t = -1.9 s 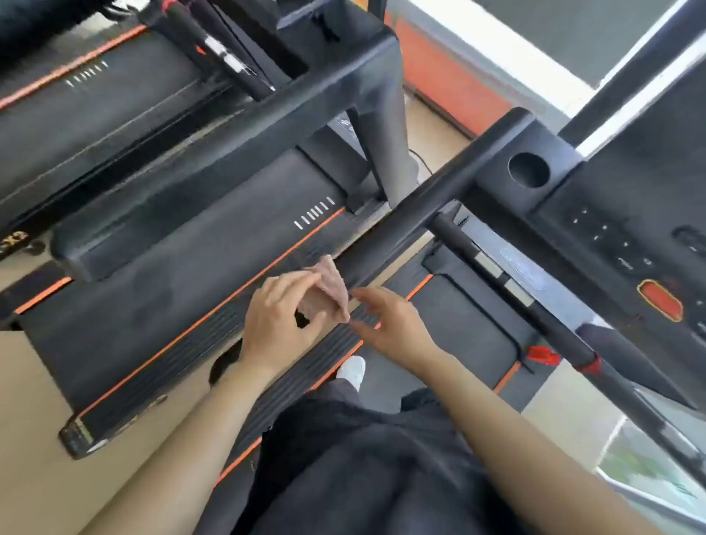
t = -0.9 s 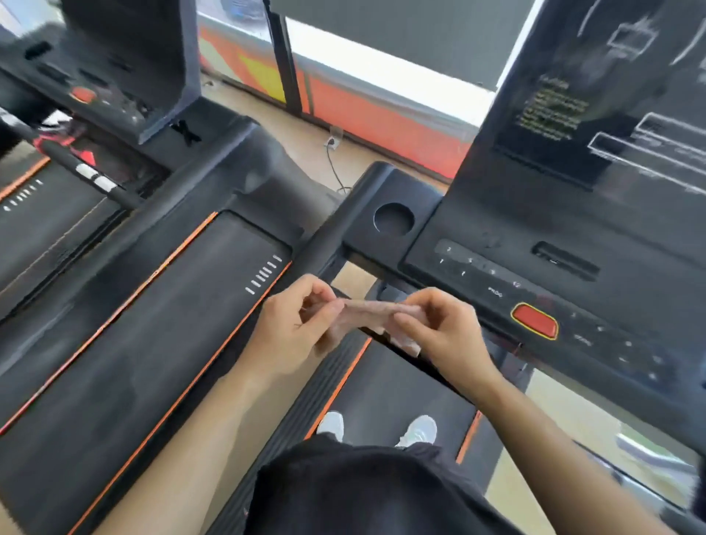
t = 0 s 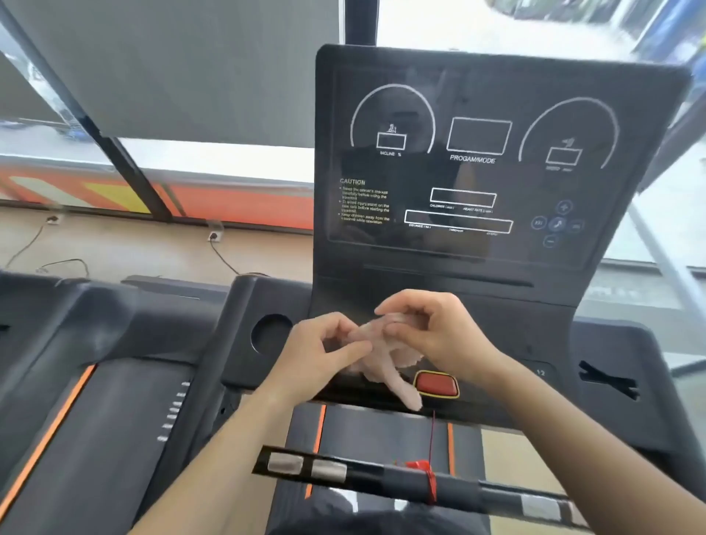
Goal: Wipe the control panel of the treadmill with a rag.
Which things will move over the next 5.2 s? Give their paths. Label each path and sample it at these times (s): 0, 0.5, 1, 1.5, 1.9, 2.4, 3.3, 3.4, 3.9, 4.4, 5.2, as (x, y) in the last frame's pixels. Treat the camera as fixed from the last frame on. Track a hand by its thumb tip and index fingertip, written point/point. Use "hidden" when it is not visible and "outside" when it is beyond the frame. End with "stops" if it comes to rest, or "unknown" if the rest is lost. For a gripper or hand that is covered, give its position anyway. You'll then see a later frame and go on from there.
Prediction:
pink rag: (383, 352) (359, 250) (347, 241) (343, 251) (349, 184) (398, 114) (444, 104) (449, 96) (446, 232) (521, 98) (524, 215)
left hand: (369, 343)/(364, 343) (320, 224)/(322, 221) (315, 206)/(314, 210) (312, 217)/(312, 217) (309, 229)/(314, 220) (317, 240)/(314, 221) (325, 247)/(318, 222) (327, 247)/(318, 219) (373, 275)/(371, 245) (399, 297)/(404, 271) (406, 299)/(405, 272)
right hand: (389, 326)/(378, 316) (404, 221)/(377, 217) (372, 241)/(378, 197) (350, 264)/(325, 238) (331, 218)/(328, 168) (371, 154)/(386, 90) (411, 136)/(436, 76) (414, 123)/(446, 63) (420, 260)/(441, 218) (481, 121)/(528, 61) (483, 231)/(525, 186)

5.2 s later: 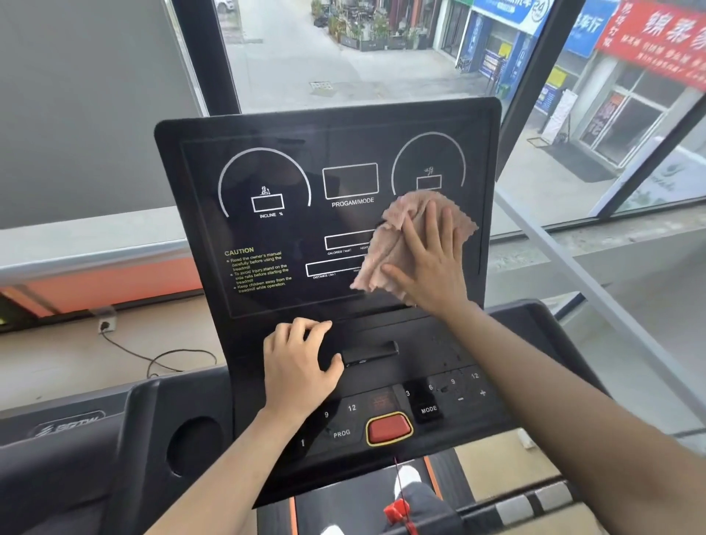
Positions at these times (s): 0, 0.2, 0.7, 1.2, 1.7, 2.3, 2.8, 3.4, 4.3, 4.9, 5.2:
pink rag: (414, 243) (431, 162) (445, 267) (452, 312) (470, 319) (435, 311) (325, 338) (266, 381) (381, 344) (471, 329) (456, 336)
left hand: (334, 356)/(324, 328) (335, 354)/(324, 328) (360, 355)/(348, 326) (402, 362)/(395, 334) (470, 338)/(492, 317) (414, 321)/(442, 291) (307, 352)/(325, 324) (272, 425)/(274, 386) (403, 400)/(397, 353) (462, 388)/(461, 349) (430, 427)/(406, 369)
right hand: (384, 267)/(406, 217) (397, 180)/(427, 126) (429, 286)/(446, 247) (445, 340)/(460, 293) (513, 343)/(504, 314) (465, 349)/(470, 328) (447, 362)/(461, 336) (447, 368)/(457, 340) (481, 385)/(486, 362) (497, 386)/(495, 353) (456, 369)/(452, 329)

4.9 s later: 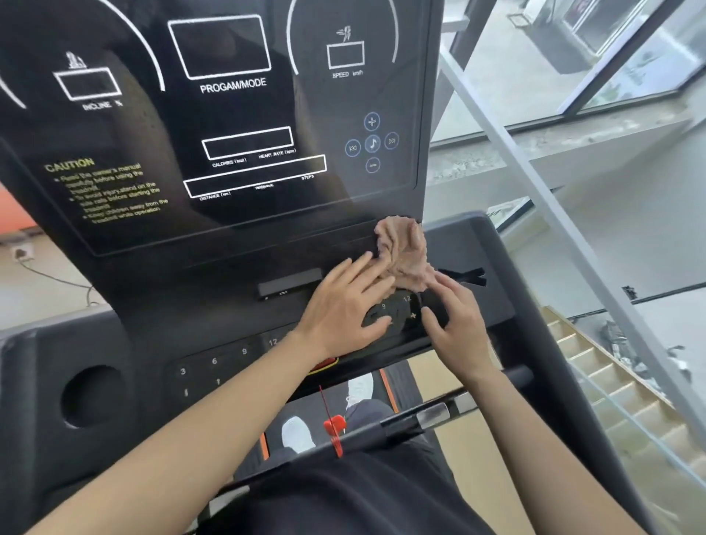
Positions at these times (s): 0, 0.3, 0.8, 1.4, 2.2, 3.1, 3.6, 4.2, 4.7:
pink rag: (402, 254) (388, 261) (428, 308) (440, 298) (364, 329) (172, 397) (193, 381) (383, 322) (442, 469)
left hand: (388, 316)/(390, 275) (354, 356)/(332, 299) (355, 360)/(331, 299) (356, 358)/(332, 299) (217, 430)/(145, 378) (155, 464)/(105, 425) (236, 398)/(198, 361) (396, 349)/(384, 328) (443, 489)/(439, 471)
right hand: (426, 310)/(427, 278) (385, 295)/(383, 253) (433, 333)/(443, 300) (397, 334)/(420, 282) (312, 371)/(337, 312) (159, 457)/(112, 409) (362, 408)/(363, 371) (446, 405)/(437, 367) (463, 482)/(449, 447)

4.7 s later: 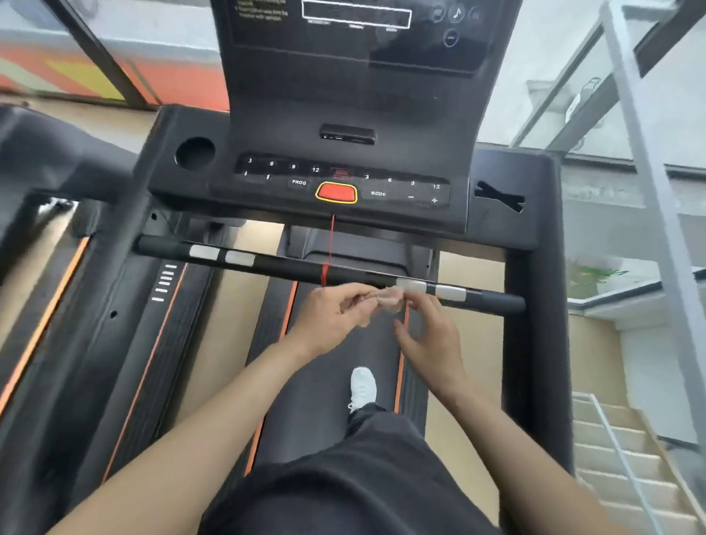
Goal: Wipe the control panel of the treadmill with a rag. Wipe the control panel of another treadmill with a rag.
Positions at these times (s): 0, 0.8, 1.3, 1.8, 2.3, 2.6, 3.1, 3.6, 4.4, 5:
pink rag: (384, 299) outside outside outside outside outside outside outside outside outside
left hand: (375, 302)/(380, 296) outside outside outside outside outside outside outside outside outside
right hand: (398, 325)/(400, 292) outside outside outside outside outside outside outside outside outside

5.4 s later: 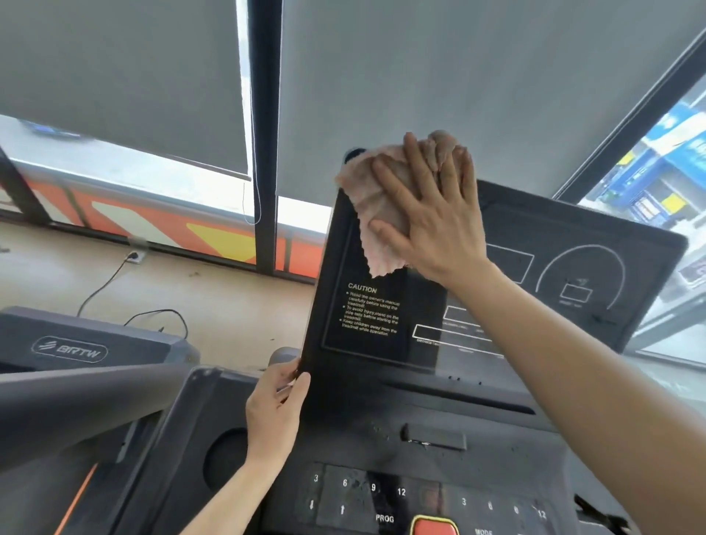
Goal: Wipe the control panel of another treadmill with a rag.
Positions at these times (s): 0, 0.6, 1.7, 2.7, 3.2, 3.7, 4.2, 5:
pink rag: (388, 199) (381, 339) (458, 302) (538, 249) (495, 371) (595, 260) (537, 363) (579, 400)
left hand: (305, 377)/(307, 364) (311, 339)/(305, 318) (313, 339)/(306, 319) (424, 425)/(433, 387) (421, 431)/(428, 395) (420, 428)/(430, 395) (442, 407)/(451, 386) (572, 425)/(609, 417)
right hand: (375, 219)/(384, 159) (364, 359)/(365, 311) (434, 312)/(459, 267) (508, 252)/(553, 213) (463, 382)/(496, 345) (561, 262)/(623, 216) (502, 388)/(538, 337) (544, 448)/(566, 429)

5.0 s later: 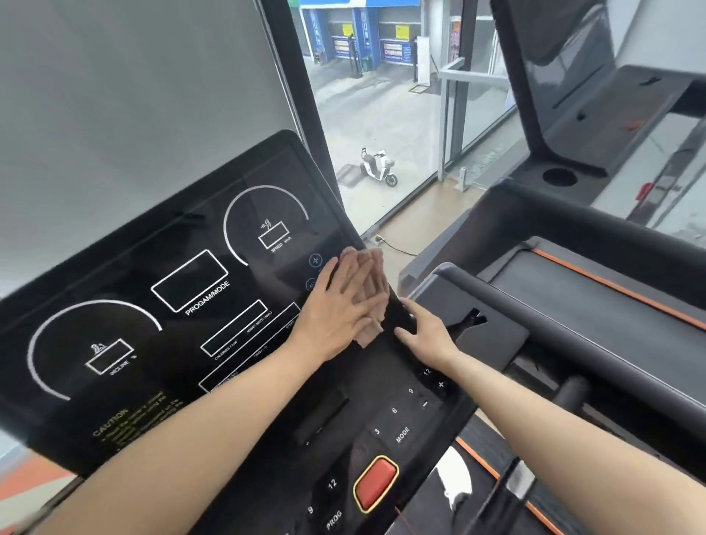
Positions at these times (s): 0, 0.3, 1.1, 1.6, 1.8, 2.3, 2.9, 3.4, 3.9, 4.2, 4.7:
pink rag: (364, 292) (341, 244) (357, 271) (383, 321) (360, 349) (290, 421) (228, 524) (219, 532) (297, 435) (359, 382) (435, 358)
left hand: (375, 313)/(389, 282) (346, 263)/(357, 224) (372, 292)/(377, 257) (382, 355)/(382, 311) (359, 381)/(355, 334) (293, 470)/(282, 423) outside/(225, 523) outside outside outside outside
right hand: (395, 333)/(399, 301) (395, 329)/(397, 302) (427, 351)/(421, 335) (425, 353)/(424, 334) (414, 355)/(417, 328) (397, 382)/(403, 345) (383, 413)/(386, 386) outside (327, 468)/(308, 442) (376, 410)/(367, 386) (437, 398)/(431, 359)

